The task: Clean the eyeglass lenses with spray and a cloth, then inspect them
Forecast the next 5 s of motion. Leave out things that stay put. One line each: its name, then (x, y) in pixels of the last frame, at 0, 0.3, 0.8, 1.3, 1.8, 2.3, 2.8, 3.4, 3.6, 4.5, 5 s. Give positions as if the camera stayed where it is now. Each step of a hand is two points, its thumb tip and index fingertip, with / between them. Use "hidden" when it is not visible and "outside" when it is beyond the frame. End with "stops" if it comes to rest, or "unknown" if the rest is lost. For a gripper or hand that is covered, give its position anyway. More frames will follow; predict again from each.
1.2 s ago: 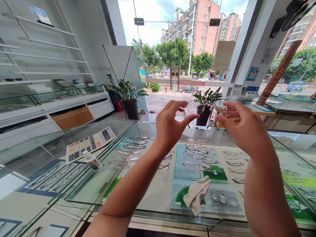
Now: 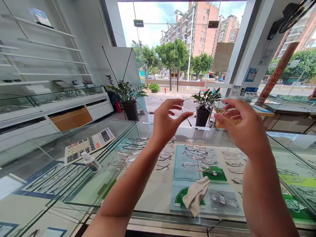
thin metal-rimmed eyeglasses: (202, 107) (202, 106) (201, 105) (196, 104) (195, 104) (194, 104) (195, 106) (197, 112) (199, 114) (186, 120) (164, 134)
left hand: (193, 113)/(184, 102) (195, 114)/(185, 102) (193, 112)/(184, 99) (189, 111)/(178, 98) (188, 110)/(176, 98) (188, 111)/(175, 97) (189, 112)/(178, 99) (196, 119)/(192, 104) (198, 121)/(195, 105) (182, 129)/(178, 114) (173, 140)/(173, 142)
right hand: (215, 115)/(220, 102) (215, 114)/(219, 102) (214, 113)/(220, 99) (208, 114)/(212, 101) (222, 103)/(215, 102) (219, 105)/(216, 105) (220, 106)/(216, 106) (209, 115)/(207, 113) (206, 117)/(205, 118) (194, 125)/(194, 125) (174, 140)/(169, 142)

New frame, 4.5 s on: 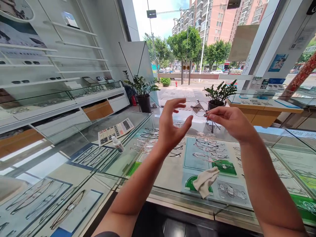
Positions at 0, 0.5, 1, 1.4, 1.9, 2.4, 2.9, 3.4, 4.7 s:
thin metal-rimmed eyeglasses: (198, 111) (177, 125) (170, 127) (157, 114) (155, 126) (155, 130) stops
beige cleaning cloth: (206, 181) (206, 181) (206, 181) (206, 181) (206, 181) (206, 181) (206, 181) (224, 186) (279, 181)
shallow white drawer with plastic bags: hidden hidden hidden hidden hidden hidden hidden (162, 207) outside
left hand: (195, 119)/(192, 105) (186, 129)/(186, 132) (171, 129)/(168, 132) (156, 122)/(157, 121) (156, 125)/(156, 125) (163, 124)/(163, 123) (165, 218)/(166, 218) (168, 198)/(167, 203) unknown
right hand: (207, 117)/(206, 117) (187, 130)/(182, 132) (193, 136)/(203, 143) (204, 135)/(218, 143) (204, 135)/(218, 143) (206, 134)/(219, 144) (212, 158)/(222, 170) (223, 185)/(224, 182) (208, 139)/(209, 136)

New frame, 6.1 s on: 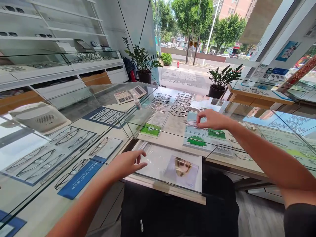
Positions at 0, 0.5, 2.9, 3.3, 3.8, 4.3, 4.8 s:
light wire-frame eyeglasses: (193, 123) (176, 144) (195, 116) (198, 115) stops
left hand: (147, 163)/(145, 159) (147, 167)/(145, 163) (147, 158)/(145, 159) (159, 155)/(154, 157) (205, 111)/(205, 111) (208, 114)/(207, 113) (211, 118)/(205, 119)
right hand: (199, 126)/(199, 126) (181, 146)/(180, 146) (186, 119)/(188, 116) (179, 154)/(185, 154) (261, 137)/(266, 138) (262, 137)/(265, 139) (273, 138)/(274, 142)

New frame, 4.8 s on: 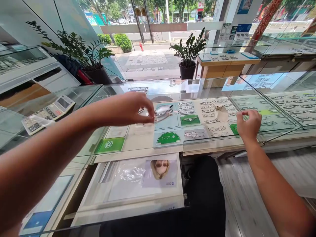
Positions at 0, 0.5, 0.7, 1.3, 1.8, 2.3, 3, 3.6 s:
eyeglasses with dark temple tips: (159, 113) (164, 154) (167, 141) (165, 119) (166, 121) (166, 122) (160, 124) hidden
pale pink-framed eyeglasses: (166, 113) (166, 113) (166, 113) (166, 113) (166, 113) (166, 113) (166, 113) (170, 124)
left hand: (155, 121)/(152, 122) (157, 158)/(158, 163) (161, 145)/(162, 147) (166, 120)/(168, 119) (165, 124)/(167, 125) (166, 124)/(167, 126) (165, 129)/(152, 140) (164, 125)/(164, 126)
right hand: (240, 114)/(242, 117) (250, 115)/(251, 117) (248, 116)/(249, 118) (242, 117)/(245, 120) (243, 117)/(244, 120) (242, 117)/(244, 120) (242, 118)/(243, 120) (241, 118)/(245, 124)

